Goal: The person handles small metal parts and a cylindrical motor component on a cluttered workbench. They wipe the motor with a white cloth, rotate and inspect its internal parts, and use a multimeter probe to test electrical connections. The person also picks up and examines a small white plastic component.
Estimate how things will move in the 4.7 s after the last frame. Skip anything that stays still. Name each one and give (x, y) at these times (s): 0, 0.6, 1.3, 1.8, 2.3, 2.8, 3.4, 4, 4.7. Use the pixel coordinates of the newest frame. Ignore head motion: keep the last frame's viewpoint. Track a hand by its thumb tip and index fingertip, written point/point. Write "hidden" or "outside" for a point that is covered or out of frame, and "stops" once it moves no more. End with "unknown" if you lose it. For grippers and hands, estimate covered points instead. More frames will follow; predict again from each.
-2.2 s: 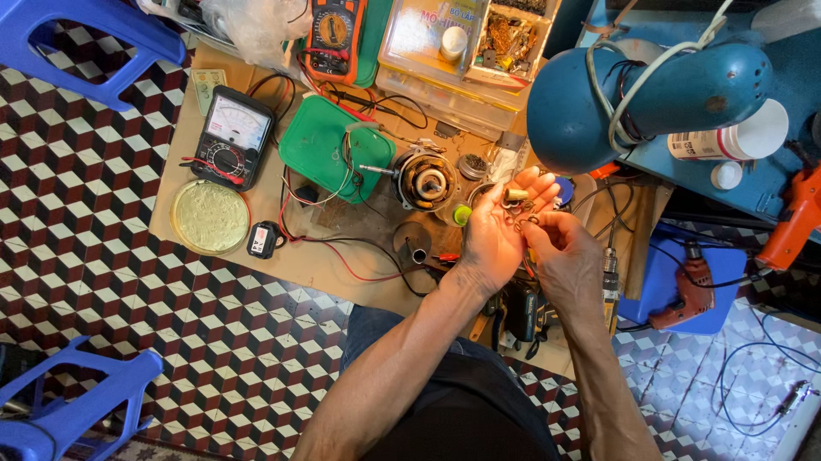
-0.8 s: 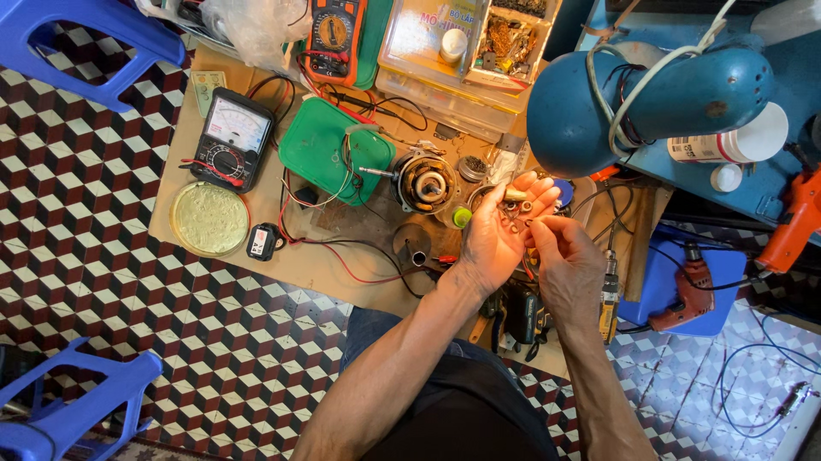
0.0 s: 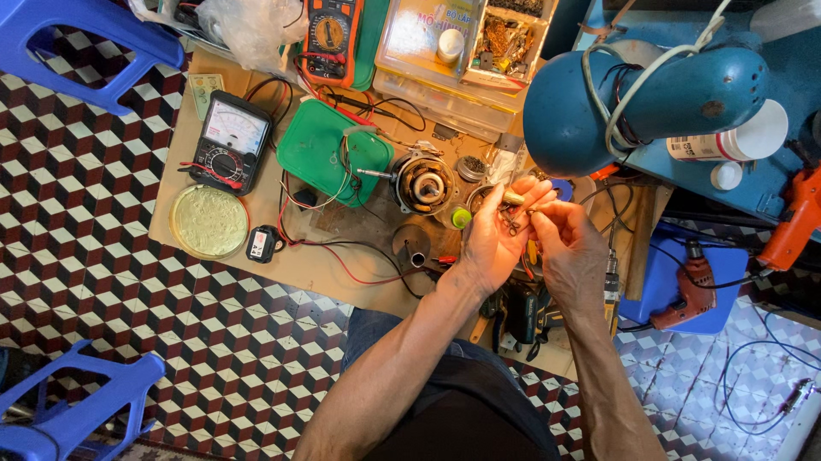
right hand: (537, 216)/(538, 212) (551, 212)/(545, 208) (547, 219)/(545, 214) (532, 228)/(531, 220) (531, 232)/(529, 222) (537, 232)/(532, 223) (519, 243)/(526, 235) (535, 228)/(542, 218) (530, 226)/(536, 217)

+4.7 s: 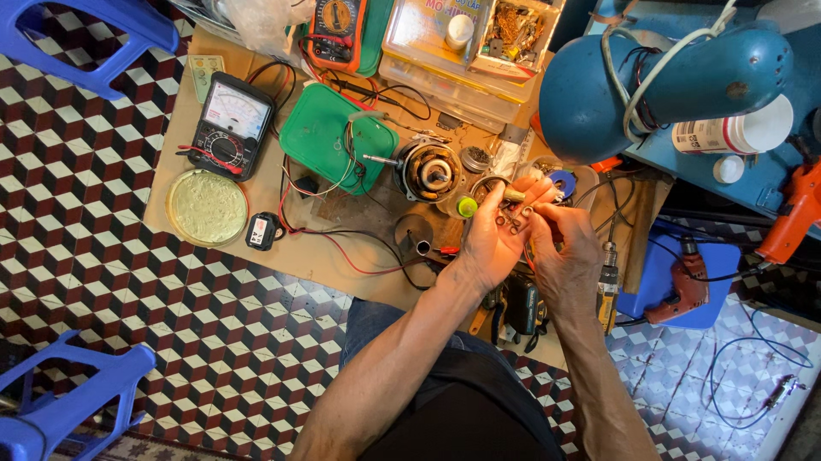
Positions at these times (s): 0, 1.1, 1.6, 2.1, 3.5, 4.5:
left hand: (496, 180)/(532, 176) (496, 180)/(531, 176) (493, 177)/(528, 177) (510, 189)/(540, 195) stops

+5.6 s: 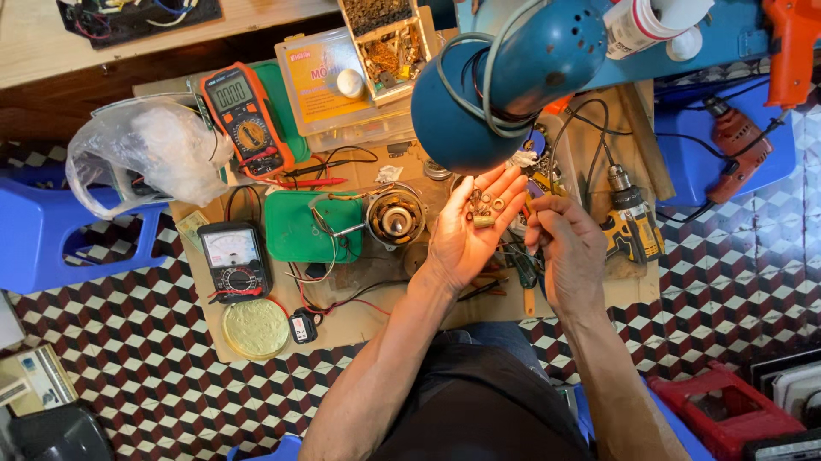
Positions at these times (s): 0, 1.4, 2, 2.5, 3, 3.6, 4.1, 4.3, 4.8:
white plastic jar with red label: (654, 19) (654, 19) (654, 19) (654, 19) (654, 19) (654, 19) (621, 81) (608, 111) (573, 190)
handful of small metal washers and bushings: (484, 210) (483, 243) (480, 238) (485, 226) (476, 229) (484, 239) (497, 230) (536, 212) hidden
small round metal bushing: hidden hidden (523, 224) (525, 217) (584, 184) hidden hidden hidden hidden
left hand: (466, 175)/(502, 164) (461, 216)/(497, 200) (459, 215)/(488, 194) (462, 202)/(493, 181) (457, 207)/(483, 187) (465, 217)/(491, 196) (475, 202)/(511, 183) (503, 180)/(559, 174) (514, 225)/(548, 232)
right hand: (547, 210)/(535, 202) (507, 277)/(503, 257) (532, 240)/(527, 226) (534, 236)/(528, 218) (591, 197)/(584, 185) (636, 125)/(640, 107) (616, 107)/(623, 96) (556, 261)/(553, 246) (533, 289)/(534, 273)

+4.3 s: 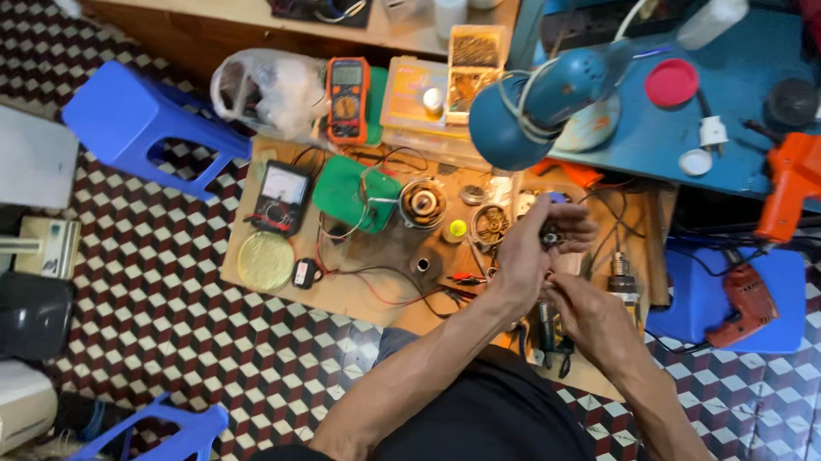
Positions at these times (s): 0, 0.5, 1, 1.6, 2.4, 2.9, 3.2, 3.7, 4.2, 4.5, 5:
white plastic jar with red label: (630, 186) (584, 221) (531, 262) (683, 130) (688, 118) (598, 109) stops
left hand: (535, 200)/(578, 216) (532, 216)/(553, 247) (507, 213)/(553, 206) (533, 310)/(552, 288) (373, 270)/(378, 257) (375, 232)/(384, 220) (412, 190)/(417, 173) (428, 198)/(432, 178) (375, 195)/(375, 175) (338, 196)/(336, 182) (366, 197)/(361, 183)
right hand: (551, 294)/(553, 283) (523, 303)/(529, 291) (524, 303)/(524, 285) (678, 150)/(686, 145) (700, 145)/(706, 129) (457, 201)/(457, 200) (442, 182)/(442, 182) (440, 188)/(440, 184) (424, 190)/(435, 183) (429, 188)/(441, 185) (431, 192)/(440, 190)

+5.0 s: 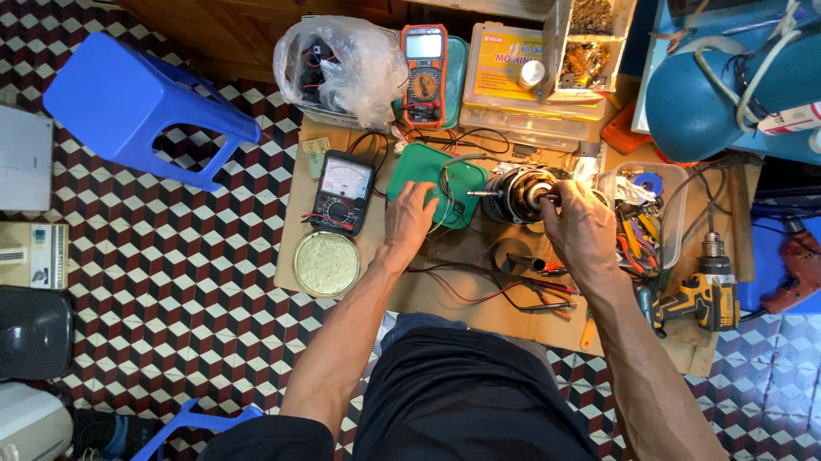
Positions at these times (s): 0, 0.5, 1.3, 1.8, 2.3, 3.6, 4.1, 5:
left hand: (437, 199)/(431, 184) (440, 198)/(435, 193) (426, 225)/(437, 198) (433, 204)/(431, 192) (437, 200)/(434, 195) (420, 217)/(422, 203) (432, 217)/(431, 211) (426, 217)/(423, 212)
right hand: (544, 199)/(554, 196) (568, 251)/(587, 234) (553, 307)/(562, 292) (544, 308)/(554, 293) (537, 308)/(545, 291) (521, 309)/(530, 291) stops

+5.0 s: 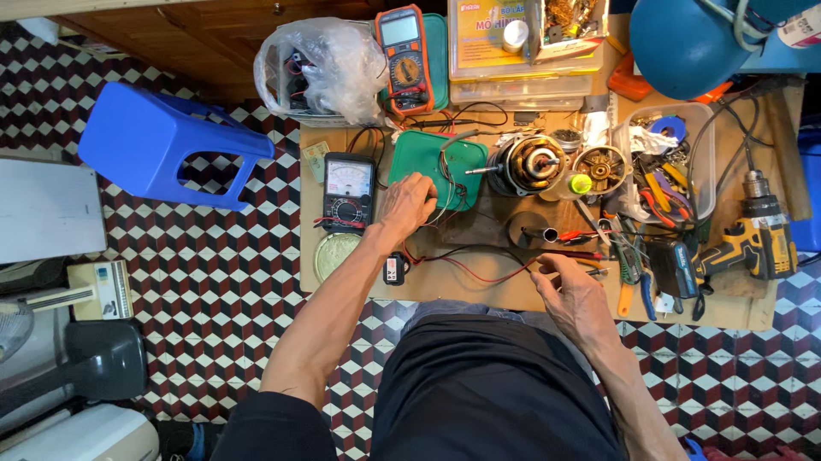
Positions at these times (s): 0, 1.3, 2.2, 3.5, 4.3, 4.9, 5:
small round metal bushing: hidden (637, 130) (658, 122) (651, 144) hidden hidden hidden
crumpled white cloth: (650, 141) (650, 141) (650, 141) (650, 141) (630, 143) (613, 144) (611, 144)
left hand: (432, 201)/(429, 195) (637, 131)/(619, 123) (651, 119)/(651, 129) (646, 138)/(644, 146) (575, 147)/(575, 156) (597, 142)/(594, 158) (608, 140)/(604, 153)
right hand: (534, 277)/(542, 258) (666, 134)/(650, 141) (676, 123)/(662, 135) (661, 143)/(645, 150) (611, 105)/(613, 92) (618, 119)/(619, 103) (648, 128)/(648, 126)

